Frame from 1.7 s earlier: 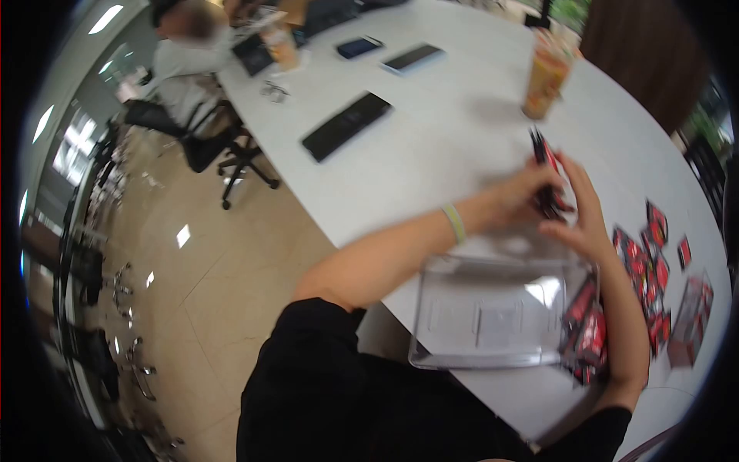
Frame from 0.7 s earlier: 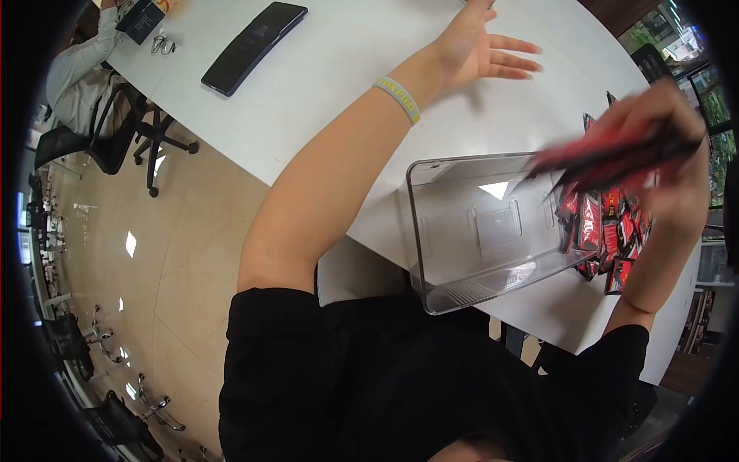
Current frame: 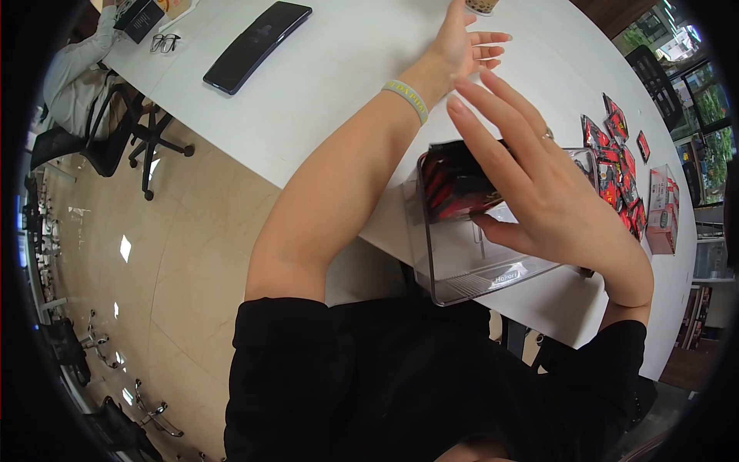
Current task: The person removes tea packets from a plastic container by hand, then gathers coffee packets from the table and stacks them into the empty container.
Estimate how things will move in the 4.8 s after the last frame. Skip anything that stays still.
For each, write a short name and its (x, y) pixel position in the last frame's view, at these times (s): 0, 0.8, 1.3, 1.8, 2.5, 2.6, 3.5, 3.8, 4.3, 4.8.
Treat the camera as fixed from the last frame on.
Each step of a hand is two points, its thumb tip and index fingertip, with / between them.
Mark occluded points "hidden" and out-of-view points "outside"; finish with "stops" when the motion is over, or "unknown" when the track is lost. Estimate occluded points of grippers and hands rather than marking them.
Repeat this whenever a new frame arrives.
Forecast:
clear plastic container: (502, 222) (492, 214) (489, 210) (485, 197) (523, 208) stops
stack of red and black coffee packets: (460, 181) (434, 178) (428, 179) (429, 186) (477, 207) stops
red and black coffee packet: hidden hidden hidden hidden hidden hidden (513, 70) (506, 69) (498, 58) (498, 52)
red and black coffee packet: hidden (615, 114) (615, 114) (615, 114) (615, 114) (615, 114) (615, 114) (619, 119) (586, 83) (538, 82)
left hand: outside/(472, 19) outside/(463, 21) outside/(473, 22) outside/(478, 23) (474, 3)/(487, 30) (489, 10)/(497, 34) (534, 71)/(534, 80) (530, 78)/(524, 64) (513, 86)/(518, 55) (521, 81)/(526, 69)
right hand: (497, 210)/(453, 108) (461, 212)/(430, 119) (454, 215)/(409, 126) (440, 249)/(389, 167) (575, 212)/(588, 176) (580, 209)/(593, 179) (541, 112)/(538, 91) (598, 93)/(612, 83) (597, 82)/(595, 82) (573, 87)/(564, 79)

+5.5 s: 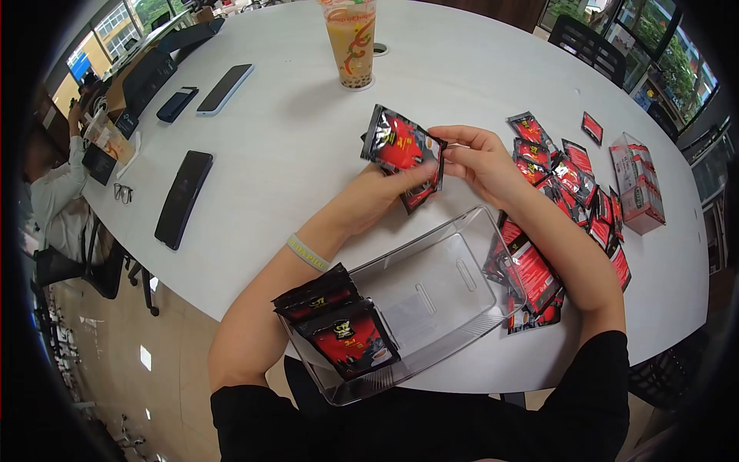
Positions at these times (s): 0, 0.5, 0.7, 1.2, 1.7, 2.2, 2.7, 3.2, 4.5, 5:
red and black coffee packet: (398, 165) (374, 152) (363, 150) (359, 146) (411, 166) (366, 145) (382, 147) (425, 168) (404, 143) (403, 140)
red and black coffee packet: (403, 143) (376, 151) (369, 150) (363, 147) hidden hidden hidden hidden hidden hidden
red and black coffee packet: (528, 128) (528, 128) (524, 126) (496, 93) (424, 163) (372, 143) hidden hidden hidden hidden
red and black coffee packet: hidden hidden hidden (506, 151) (506, 153) (505, 155) (486, 147) (437, 162) (554, 160) (450, 281)
left hand: (432, 171)/(434, 157) (379, 126)/(401, 130) (360, 111)/(393, 124) (368, 112)/(390, 117) (438, 195)/(433, 157) (392, 140)/(393, 126) (420, 162)/(401, 128) (432, 199)/(432, 138) (411, 169)/(403, 130) (409, 170)/(396, 125)
right hand: (448, 152)/(430, 131) (431, 178)/(427, 164) (507, 107)/(521, 97) (509, 92)/(513, 95) (440, 148)/(446, 148) (495, 145)/(511, 128) (476, 128)/(486, 128) (449, 169)/(445, 152) (566, 179)/(546, 126) (457, 315)/(454, 265)

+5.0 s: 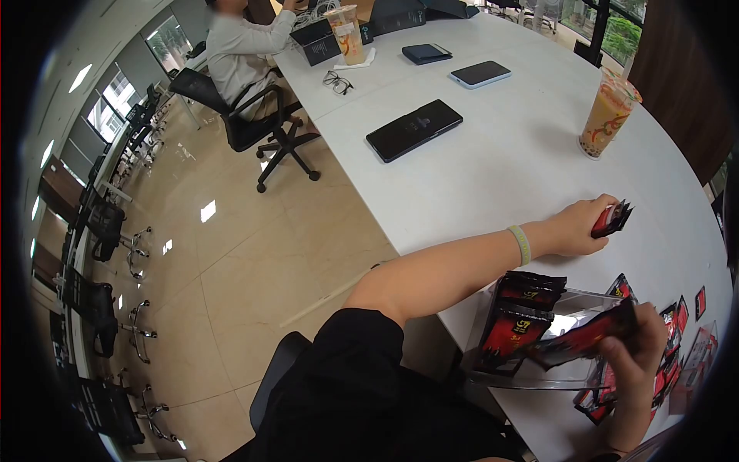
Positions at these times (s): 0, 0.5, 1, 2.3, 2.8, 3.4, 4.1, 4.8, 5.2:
red and black coffee packet: (611, 219) (612, 222) (615, 228) (619, 226) (618, 221) (618, 232) (613, 231) (602, 206) (603, 206)
red and black coffee packet: hidden hidden hidden hidden hidden hidden (622, 227) (660, 251) (508, 358)
red and black coffee packet: (583, 336) (518, 361) (510, 341) hidden hidden (522, 325) stops
left hand: (601, 243)/(612, 206) (603, 245)/(612, 208) (601, 248)/(615, 213) (609, 261)/(613, 208) (617, 257)/(616, 210) (612, 253)/(615, 242) (613, 254)/(613, 241) (605, 226)/(610, 219) (607, 226)/(609, 217)
right hand: (596, 353)/(615, 318) (531, 378)/(540, 342) (518, 369)/(516, 305) (501, 345)/(468, 317) (506, 337)/(481, 308) (635, 265)/(652, 203) (620, 246)/(633, 191) (661, 260)/(672, 234) (529, 363)/(529, 349)

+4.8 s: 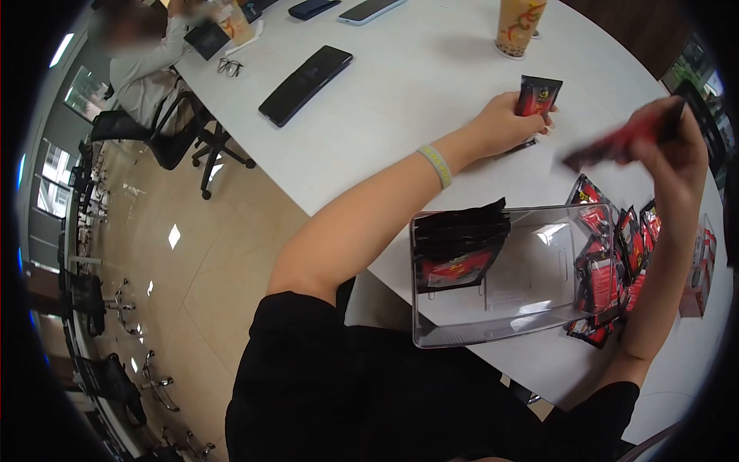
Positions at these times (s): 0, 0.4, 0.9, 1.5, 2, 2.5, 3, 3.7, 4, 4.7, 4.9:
red and black coffee packet: (536, 104) (537, 103) (540, 103) (550, 125) (536, 102) (535, 97) (555, 129) (449, 302) (450, 303) (455, 293) (455, 293)
red and black coffee packet: hidden hidden hidden (564, 123) (499, 306) (455, 292) (460, 294) hidden hidden hidden hidden
red and black coffee packet: (621, 139) (457, 303) (454, 278) (461, 283) (461, 283) hidden hidden hidden hidden hidden hidden
red and black coffee packet: hidden hidden hidden (582, 194) (582, 194) (582, 194) (582, 194) (582, 194) (582, 194) (575, 175) (612, 135)
left hand: (545, 125)/(551, 116) (548, 124)/(549, 115) (550, 121)/(550, 115) (569, 155)/(566, 137) (555, 125)/(547, 118) (553, 117)/(543, 116) (564, 152)/(557, 139) (549, 122)/(544, 120) (549, 122)/(545, 121) (547, 118)/(547, 123) (546, 113)/(544, 121)
right hand: (626, 150)/(633, 115) (482, 306)/(476, 291) (475, 290)/(486, 222) (575, 134)/(576, 115) (539, 304)/(552, 293) (476, 283)/(488, 246) (575, 127)/(575, 111) (498, 297)/(495, 282) (505, 290)/(509, 274) (588, 196)/(596, 173) (616, 141)/(617, 113)

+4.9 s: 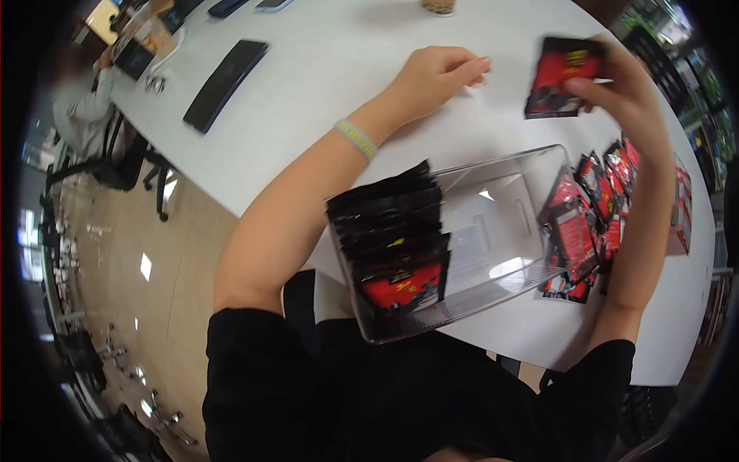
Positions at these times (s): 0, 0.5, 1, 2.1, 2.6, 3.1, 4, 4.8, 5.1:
clear plastic container: (453, 243) (453, 243) (453, 243) (453, 243) (465, 249) (456, 251) (458, 252) (459, 256) (480, 254)
stack of red and black coffee packets: (385, 202) (385, 202) (385, 202) (387, 201) (418, 208) (492, 211) (527, 203) (521, 203) (539, 198)
red and black coffee packet: (565, 77) (410, 320) (414, 310) hidden hidden hidden hidden hidden hidden
left hand: (484, 65)/(484, 74) (488, 67)/(485, 76) (490, 72)/(485, 78) (525, 117)/(528, 127) (533, 177)/(544, 174) (525, 166)/(543, 181) (501, 188)/(537, 166) (469, 210)/(527, 171) (534, 387)/(568, 199)
right hand: (571, 84)/(568, 54) (455, 316)/(445, 300) (463, 290)/(452, 258) (413, 303)/(312, 225) (425, 302)/(354, 248) (536, 263)/(491, 215) (565, 255)/(535, 197) (567, 260)/(533, 161) (573, 259)/(565, 152)

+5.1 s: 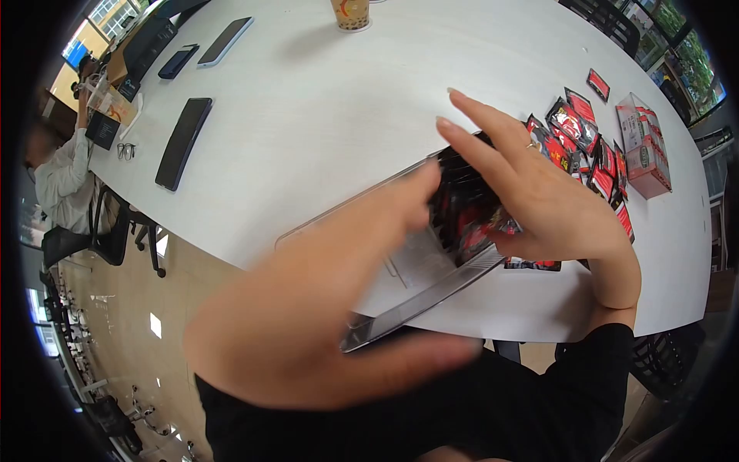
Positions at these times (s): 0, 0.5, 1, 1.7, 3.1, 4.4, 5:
clear plastic container: (398, 245) (398, 226) (400, 167) (420, 159) (420, 159) (420, 159) (415, 182)
stack of red and black coffee packets: (462, 179) (466, 157) (464, 116) (475, 114) stops
red and black coffee packet: hidden (481, 218) (450, 174) (472, 161) (472, 161) hidden hidden
red and black coffee packet: hidden hidden hidden (539, 224) (558, 247) (468, 184) (468, 184)
left hand: (439, 363)/(428, 176) (516, 263)/(461, 185) (480, 213)/(460, 153) (527, 246)/(548, 199) (508, 274)/(524, 232) (467, 182)/(421, 107) (498, 198)/(479, 69)
right hand: (510, 229)/(449, 130) (483, 264)/(530, 146) (486, 243)/(523, 120) (553, 252)/(563, 215) (569, 247)/(566, 229) (500, 243)/(522, 166) (465, 231)/(499, 141)

